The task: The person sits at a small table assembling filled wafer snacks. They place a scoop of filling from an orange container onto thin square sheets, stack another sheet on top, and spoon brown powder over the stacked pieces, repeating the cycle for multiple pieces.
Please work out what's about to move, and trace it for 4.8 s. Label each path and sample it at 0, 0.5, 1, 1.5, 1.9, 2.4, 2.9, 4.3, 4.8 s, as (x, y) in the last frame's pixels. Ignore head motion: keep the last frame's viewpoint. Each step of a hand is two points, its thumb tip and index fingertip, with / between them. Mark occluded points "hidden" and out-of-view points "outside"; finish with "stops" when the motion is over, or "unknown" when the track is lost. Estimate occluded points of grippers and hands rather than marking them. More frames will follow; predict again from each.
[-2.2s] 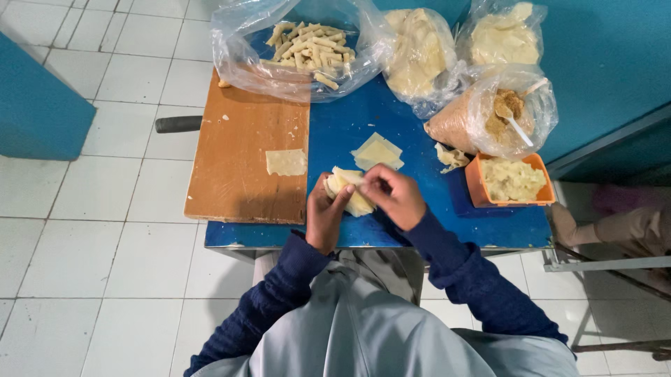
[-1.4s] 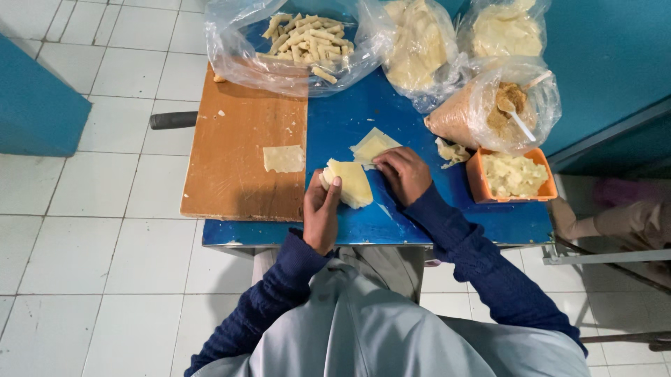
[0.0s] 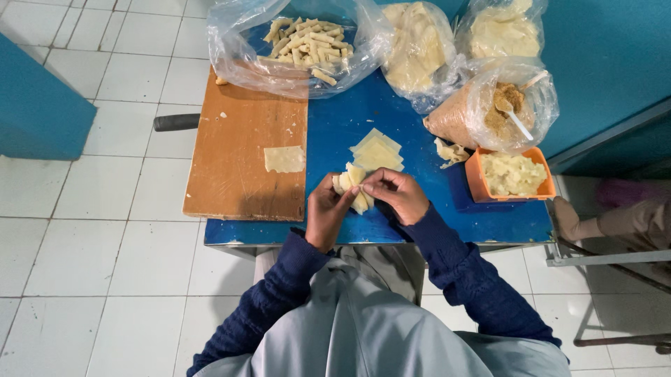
thin square wrapper sheet: hidden hidden hidden (356, 178) (395, 164) (378, 161) (378, 160) (378, 160) hidden
left hand: (357, 189)/(354, 184) (360, 193)/(354, 185) (351, 186)/(349, 186) (350, 184)/(351, 186) (336, 180)/(341, 180) (332, 180)/(337, 180) (343, 184)/(348, 180) (340, 184)/(344, 179) (333, 180)/(337, 181)
right hand: (367, 188)/(364, 188) (369, 187)/(366, 189) (360, 193)/(365, 189) (366, 189)/(367, 188) (414, 151)/(412, 148) (380, 177)/(380, 172) (356, 192)/(360, 176) (354, 195)/(359, 178) (389, 161)/(386, 161)

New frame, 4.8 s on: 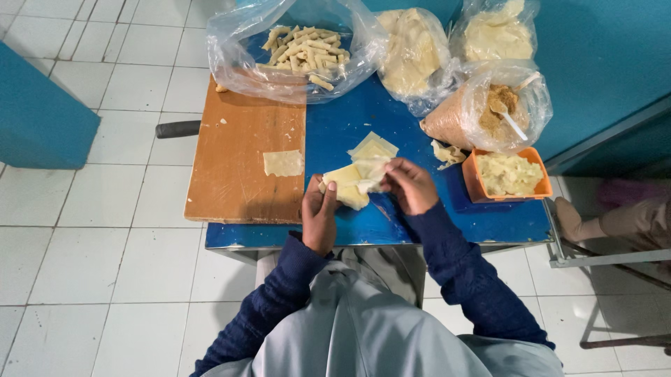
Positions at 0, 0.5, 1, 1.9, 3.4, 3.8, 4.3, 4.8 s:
stack of pale yellow wrapper sheets: (345, 186) (339, 183) (344, 182) (352, 193) (269, 191) stops
thin square wrapper sheet: hidden hidden hidden (356, 179) (378, 185) (382, 163) (373, 187) (376, 193)
left hand: (333, 183)/(337, 184) (325, 183)/(329, 180) (342, 190)/(338, 178) (355, 196)/(352, 175) (374, 172)/(366, 182) (374, 163)/(371, 162) (359, 199)/(361, 199) (361, 209)/(365, 190)
right hand: (388, 164)/(385, 164) (390, 190)/(379, 178) (380, 191)/(375, 178) (367, 183)/(362, 181) (385, 193)/(379, 175) (397, 164)/(397, 157) (387, 198)/(384, 182) (389, 208)/(390, 181)

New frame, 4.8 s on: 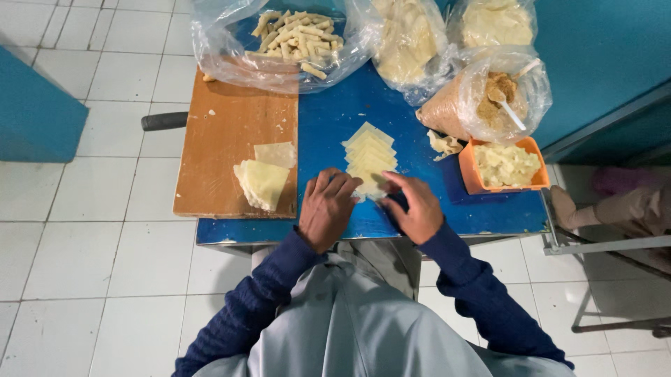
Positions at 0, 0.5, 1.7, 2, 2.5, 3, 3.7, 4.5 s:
left hand: (357, 201)/(361, 181) (364, 211)/(366, 191) (363, 207)/(359, 182) (360, 204)/(359, 179) (367, 204)/(358, 189) (370, 208)/(358, 190) (373, 201)/(360, 179) (357, 206)/(358, 178)
right hand: (385, 199)/(386, 172) (477, 198)/(492, 183) (402, 179)/(377, 159) (397, 187)/(364, 170) (396, 171)/(365, 153) (398, 170)/(363, 147) (396, 152)/(361, 140) (397, 175)/(362, 160)

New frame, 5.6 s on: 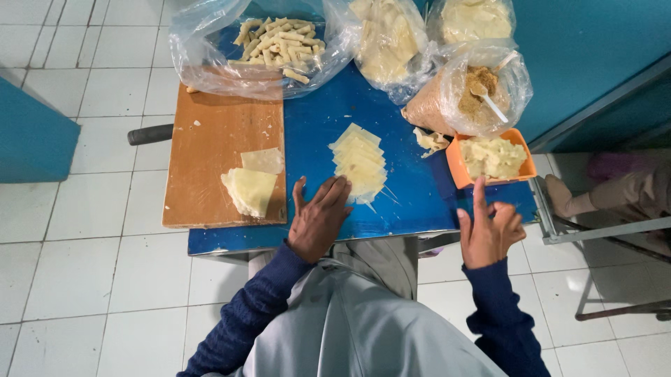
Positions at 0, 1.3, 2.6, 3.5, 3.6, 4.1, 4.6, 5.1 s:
white plastic spoon: (490, 102) (490, 102) (491, 106) (379, 182) (379, 184) (413, 161) (494, 107) (486, 111)
left hand: (348, 209)/(349, 183) (347, 209)/(348, 183) (339, 201)/(330, 188) (343, 192)/(338, 193) (344, 192)/(339, 194) (354, 191)/(347, 189) (360, 206)/(352, 188) (363, 205)/(360, 177)
right hand: (461, 213)/(480, 181) (478, 229)/(490, 187) (512, 119)/(510, 115) (403, 182)/(402, 178) (402, 183)/(400, 179) (443, 171)/(443, 166) (487, 132)/(481, 114) (385, 191)/(388, 184)

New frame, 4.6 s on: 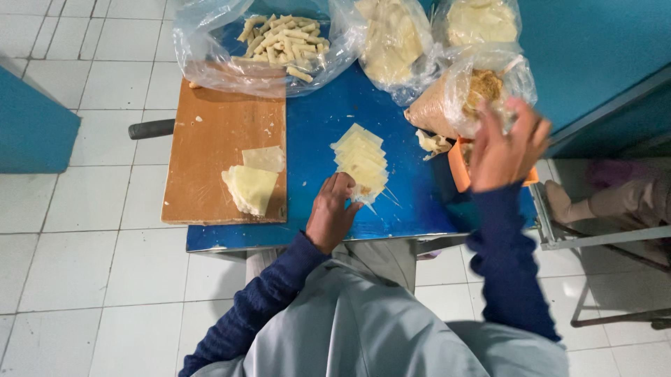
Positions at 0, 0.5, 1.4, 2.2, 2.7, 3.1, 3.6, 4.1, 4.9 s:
thin square wrapper sheet: (366, 187) (367, 189) (371, 190) (364, 186) (362, 187) (362, 185) (359, 178) (357, 171) (379, 141)
left hand: (360, 206)/(352, 188) (363, 206)/(360, 177) (370, 206)/(376, 181) (359, 190)/(357, 186) (359, 192)/(357, 185) (357, 177)/(356, 178) (346, 179)/(354, 170) (346, 209)/(357, 188) (357, 206)/(360, 190)
right hand: (490, 136)/(484, 117) (386, 193)/(389, 185) (385, 187)/(385, 181) (371, 180)/(373, 176) (369, 188)/(369, 181) (367, 187)/(368, 181) (367, 183)/(367, 176) (374, 177)/(358, 155) (379, 135)/(380, 90)

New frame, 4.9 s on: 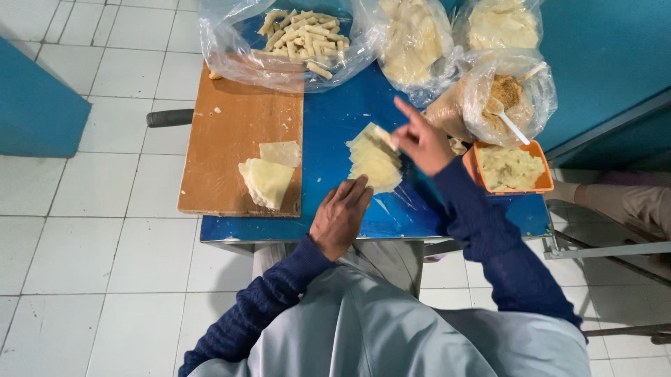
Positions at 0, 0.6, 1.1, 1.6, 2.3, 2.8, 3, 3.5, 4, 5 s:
white plastic spoon: (506, 120) (504, 117) (495, 123) (493, 130) (388, 178) (434, 160) (512, 122) (487, 118) stops
left hand: (366, 205)/(370, 189) (358, 208)/(374, 191) (359, 189)/(348, 177) (358, 187)/(357, 179) (359, 187)/(358, 166) (367, 195)/(365, 169) (366, 197)/(368, 173) (367, 194)/(367, 175) (371, 197)/(370, 176) (366, 174)/(369, 174)
right hand: (391, 135)/(395, 91) (519, 115)/(518, 111) (508, 134)/(510, 128) (513, 148)/(508, 138) (415, 181)/(404, 174) (456, 171)/(454, 163) (531, 144)/(527, 134) (409, 179)/(405, 172) (392, 180)/(389, 174) (379, 180)/(378, 173)

